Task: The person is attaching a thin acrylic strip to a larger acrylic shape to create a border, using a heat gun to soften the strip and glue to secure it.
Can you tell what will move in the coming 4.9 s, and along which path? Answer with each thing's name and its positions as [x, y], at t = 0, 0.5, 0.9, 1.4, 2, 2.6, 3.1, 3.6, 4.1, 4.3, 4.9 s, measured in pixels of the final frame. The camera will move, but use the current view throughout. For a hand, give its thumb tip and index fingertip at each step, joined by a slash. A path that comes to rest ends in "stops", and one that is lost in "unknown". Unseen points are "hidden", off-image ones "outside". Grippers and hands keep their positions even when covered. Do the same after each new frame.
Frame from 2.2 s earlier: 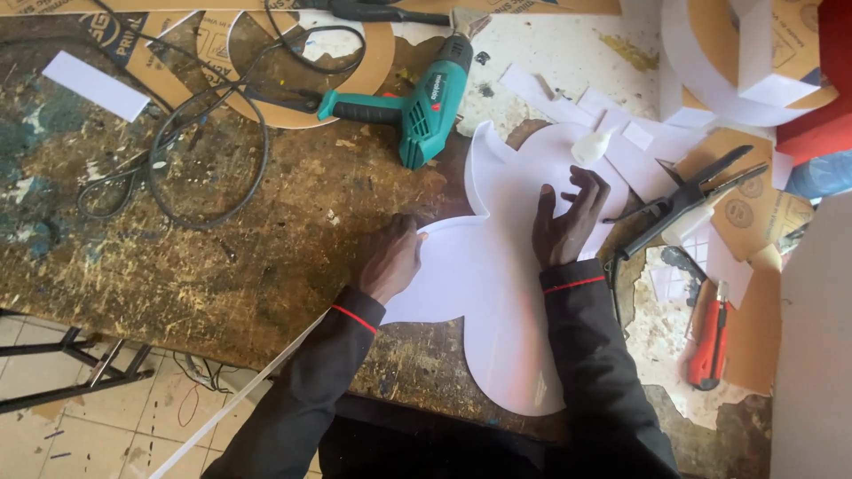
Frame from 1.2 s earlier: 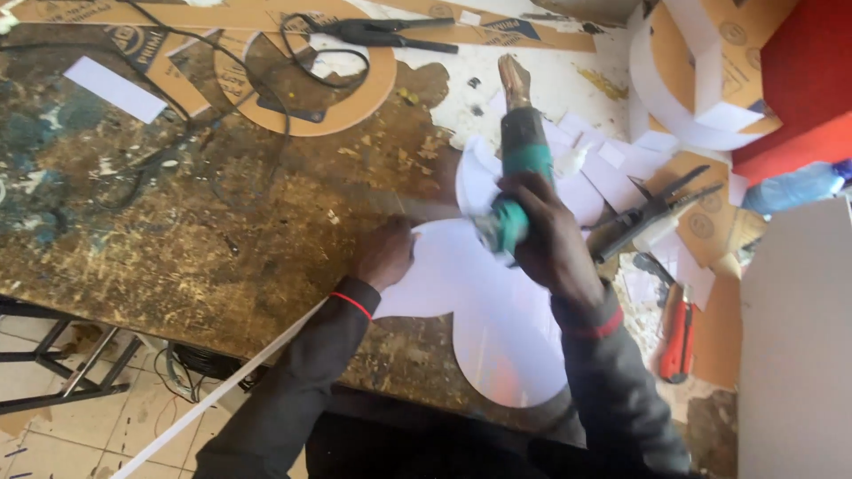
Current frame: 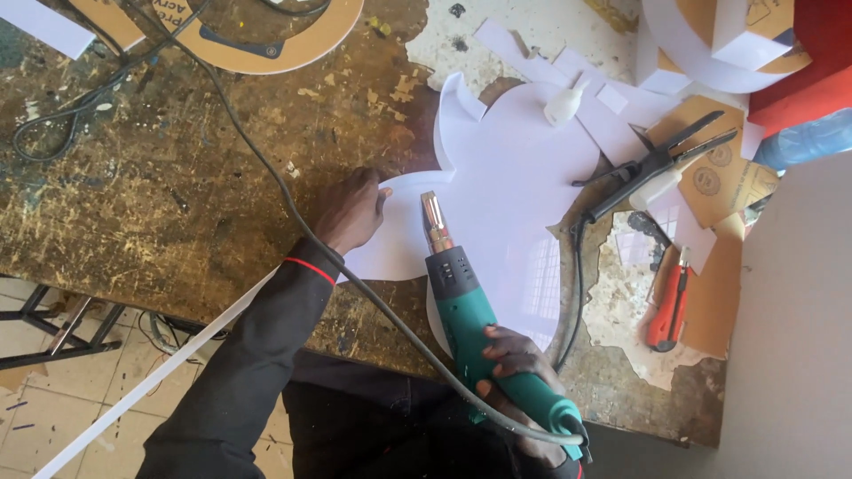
teal heat gun: [466, 319] [464, 301] [441, 309] [435, 312] [444, 311] [473, 322] [454, 321] [510, 277] [454, 62] [444, 29] [403, 29]
long thin white acrylic strip: [383, 185] [386, 184] [385, 183] [385, 183] [385, 181] [386, 180] [386, 178] [387, 179] [391, 182] [394, 184] [295, 264]
right hand: [482, 382]/[497, 374] [480, 365]/[499, 357] [456, 373]/[472, 362] [451, 372]/[468, 362] [453, 372]/[471, 364] [475, 386]/[493, 372] [458, 383]/[474, 364] [492, 335]/[510, 328] [447, 80]/[469, 62] [438, 31]/[464, 5] [362, 52]/[408, 16]

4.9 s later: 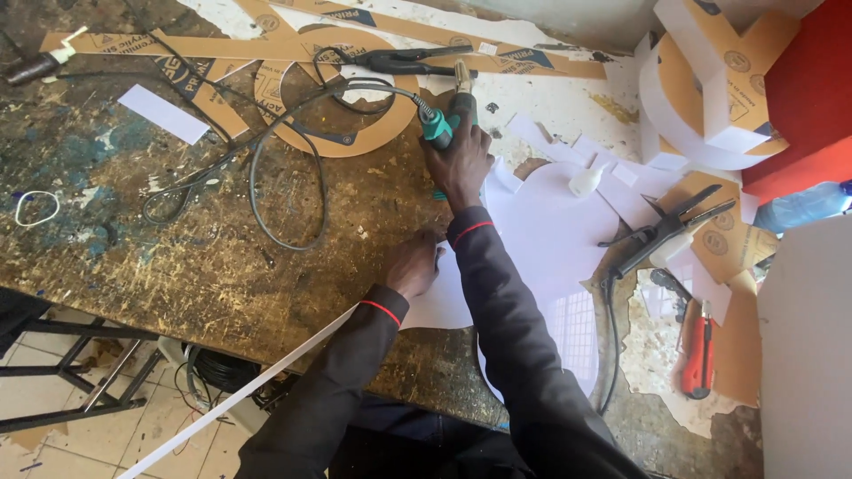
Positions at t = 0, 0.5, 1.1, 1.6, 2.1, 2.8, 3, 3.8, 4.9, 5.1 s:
teal heat gun: [455, 122] [435, 148] stops
long thin white acrylic strip: [353, 311] [440, 243] [453, 254] [456, 256] [438, 269] [440, 275] [441, 274] [441, 273] [441, 261] [441, 263]
large curved white acrylic shape: [530, 263] [530, 263] [520, 286] [535, 282] stops
left hand: [440, 246]/[431, 246] [441, 248]/[431, 245] [453, 258]/[446, 250] [458, 259]/[445, 259] [418, 282]/[425, 277] [424, 282]/[431, 274] [426, 280]/[432, 276] [422, 278]/[434, 268] [417, 280]/[434, 270] [414, 292]/[433, 271]
right hand: [421, 139]/[458, 113] [510, 217]/[539, 182] [518, 300]/[541, 274] [486, 251]/[484, 250] [493, 254]/[491, 255] [496, 265]/[493, 268] [498, 264]/[491, 267] [496, 264]/[492, 268] [490, 247]/[498, 233] [498, 245]/[490, 236]

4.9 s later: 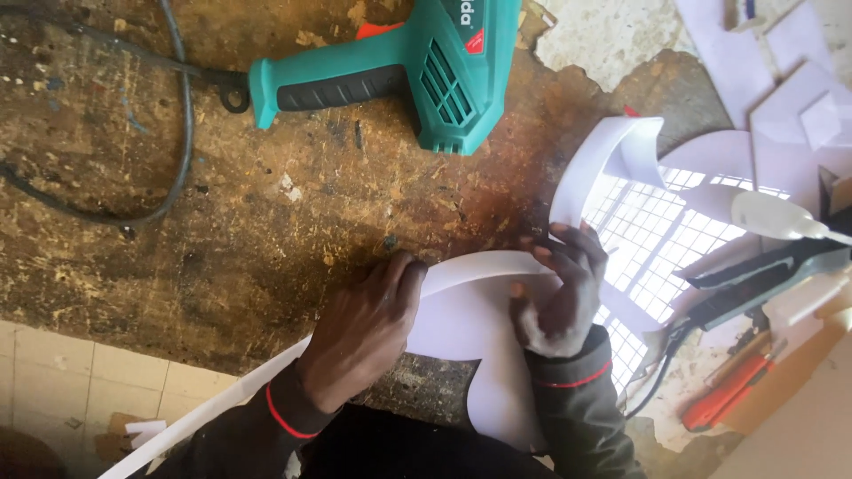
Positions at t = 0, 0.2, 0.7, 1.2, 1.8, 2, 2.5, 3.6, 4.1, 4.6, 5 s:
long thin white acrylic strip: [429, 279] [428, 278] [429, 274] [426, 280] [426, 280] [428, 279] [426, 263] [433, 257] [439, 272] stops
left hand: [387, 291]/[415, 282] [379, 305]/[413, 285] [384, 294]/[420, 271] [391, 284]/[410, 280] [424, 286]/[414, 274] [416, 278]/[410, 268] [434, 274]/[410, 258] [443, 270]/[418, 255] [439, 280]/[425, 266] [440, 268]/[427, 257] [440, 276]/[423, 267]
right hand: [517, 285]/[541, 258] [532, 276]/[524, 253] [527, 280]/[539, 242] [486, 303]/[506, 258] [479, 284]/[505, 243] [482, 285]/[510, 242] [509, 320]/[580, 282] [519, 304]/[600, 273] [504, 296]/[505, 238] [439, 303]/[429, 237] [567, 297]/[593, 206]

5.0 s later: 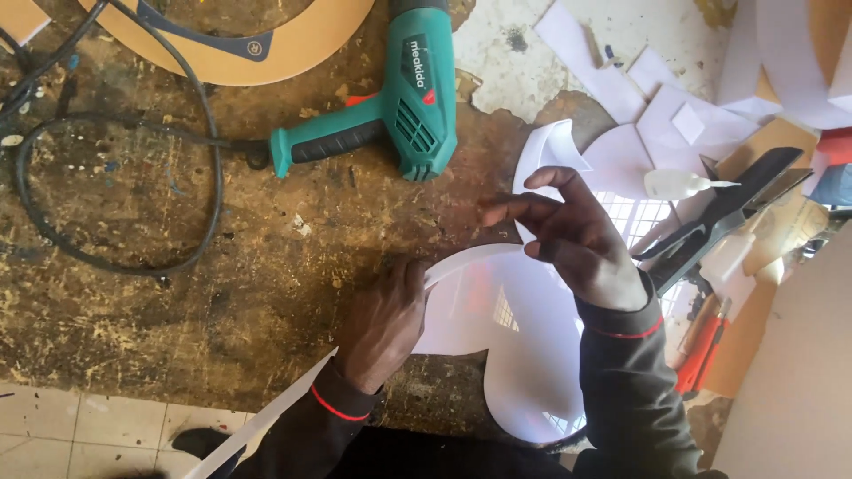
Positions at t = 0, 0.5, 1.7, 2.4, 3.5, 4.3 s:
long thin white acrylic strip: [430, 274] [428, 275] [425, 275] [426, 273] [400, 293] [408, 294]
left hand: [432, 281]/[416, 279] [433, 280]/[414, 277] [427, 284]/[413, 274] [434, 273]/[416, 261] [397, 307]/[393, 290] [386, 317]/[398, 299]
right hand: [527, 252]/[528, 184] [492, 203]/[474, 165] [442, 294]/[437, 237] [449, 257]/[440, 225] [443, 287]/[449, 254] [452, 292]/[457, 265]

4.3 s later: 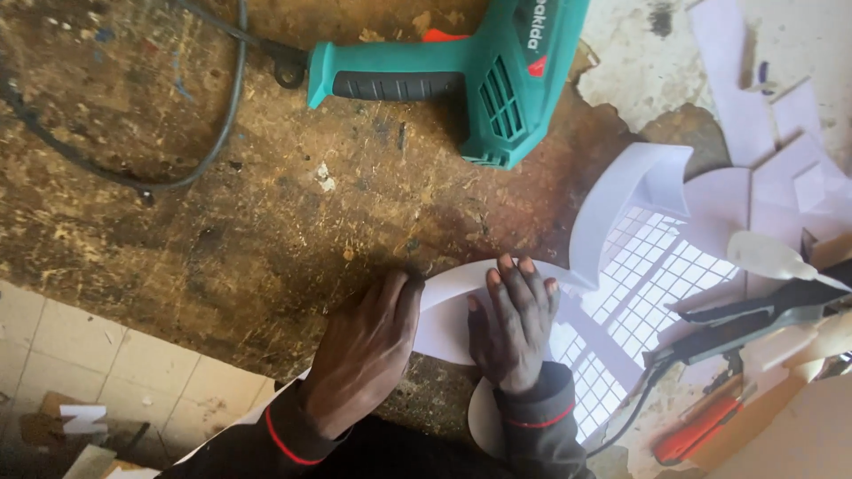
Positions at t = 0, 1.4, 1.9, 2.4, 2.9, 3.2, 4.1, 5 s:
long thin white acrylic strip: [427, 290] [429, 301] [420, 290] [428, 286] [423, 278] [424, 280] [423, 275] [423, 272]
small white glue bottle: [768, 257] [768, 257] [768, 257] [618, 375] [509, 362] [489, 357] [482, 356] [529, 349]
left hand: [396, 309]/[416, 294] [408, 310]/[420, 288] [406, 304]/[416, 286] [407, 299]/[412, 283] [408, 298]/[410, 277] [407, 301]/[410, 278] [404, 297]/[413, 272] [405, 294]/[411, 274]
right hand: [476, 300]/[492, 275] [494, 306]/[501, 280] [741, 225]/[821, 241] [593, 388]/[688, 349] [484, 368]/[513, 355] [464, 361]/[490, 353] [461, 360]/[483, 354] [506, 347]/[532, 347]

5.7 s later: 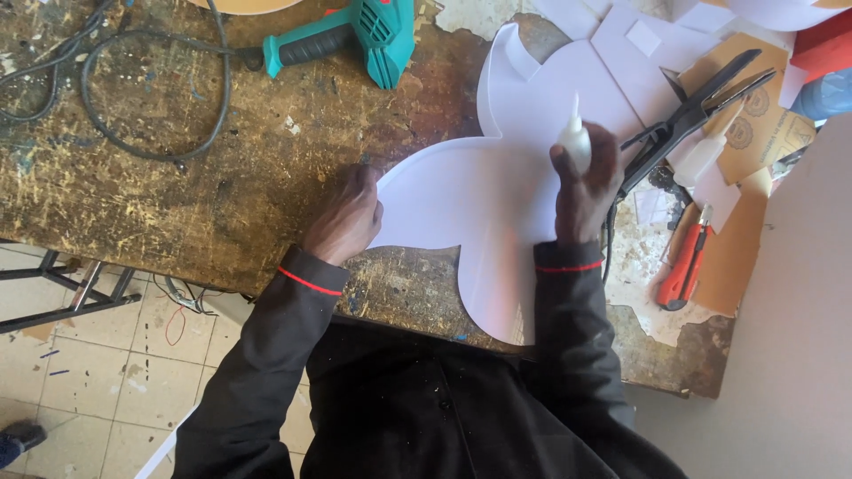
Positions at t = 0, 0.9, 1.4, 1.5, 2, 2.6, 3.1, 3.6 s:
long thin white acrylic strip: [381, 181] [381, 183] [354, 215] [356, 212] [363, 205] [364, 204] [360, 201] [366, 215]
small white glue bottle: [575, 144] [573, 106] stops
left hand: [371, 202]/[371, 185] [375, 196]/[375, 178] [362, 225]/[347, 226] [350, 230]/[348, 216] [352, 229]/[357, 210] [349, 226]/[357, 206] [351, 220]/[361, 205] [358, 230]/[362, 213]
right hand: [555, 145]/[581, 130] [434, 160]/[417, 134] [435, 156]/[422, 135] [434, 155]/[423, 136] [435, 153]/[426, 144] [435, 154]/[426, 145] [419, 151]/[415, 132] [406, 120]/[405, 89]

